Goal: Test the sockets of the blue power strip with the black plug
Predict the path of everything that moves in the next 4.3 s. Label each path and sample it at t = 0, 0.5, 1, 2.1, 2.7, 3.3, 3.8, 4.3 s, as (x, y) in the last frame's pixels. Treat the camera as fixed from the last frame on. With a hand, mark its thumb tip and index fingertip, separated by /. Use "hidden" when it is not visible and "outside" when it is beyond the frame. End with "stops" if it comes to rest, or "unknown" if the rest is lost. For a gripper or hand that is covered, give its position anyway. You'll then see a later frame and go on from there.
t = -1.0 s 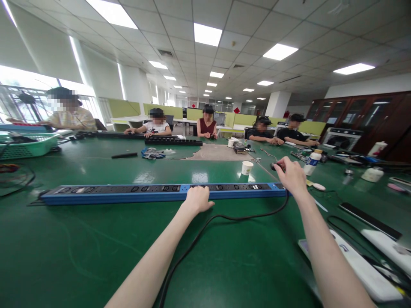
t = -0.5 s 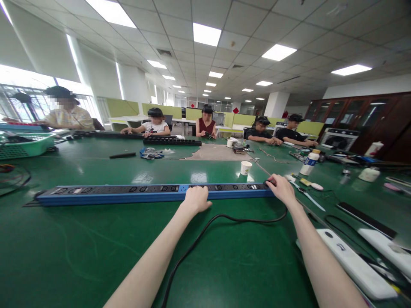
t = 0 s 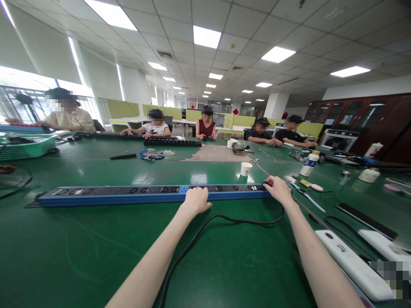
black plug with cord: (266, 184) (267, 184) (280, 176) (282, 176) (283, 184) stops
right hand: (266, 184)/(266, 183) (267, 185)/(267, 183) (279, 176)/(280, 175) (282, 178)/(283, 176) (284, 183)/(282, 182) (283, 184)/(283, 184) (279, 178)/(284, 180) (278, 178)/(284, 177)

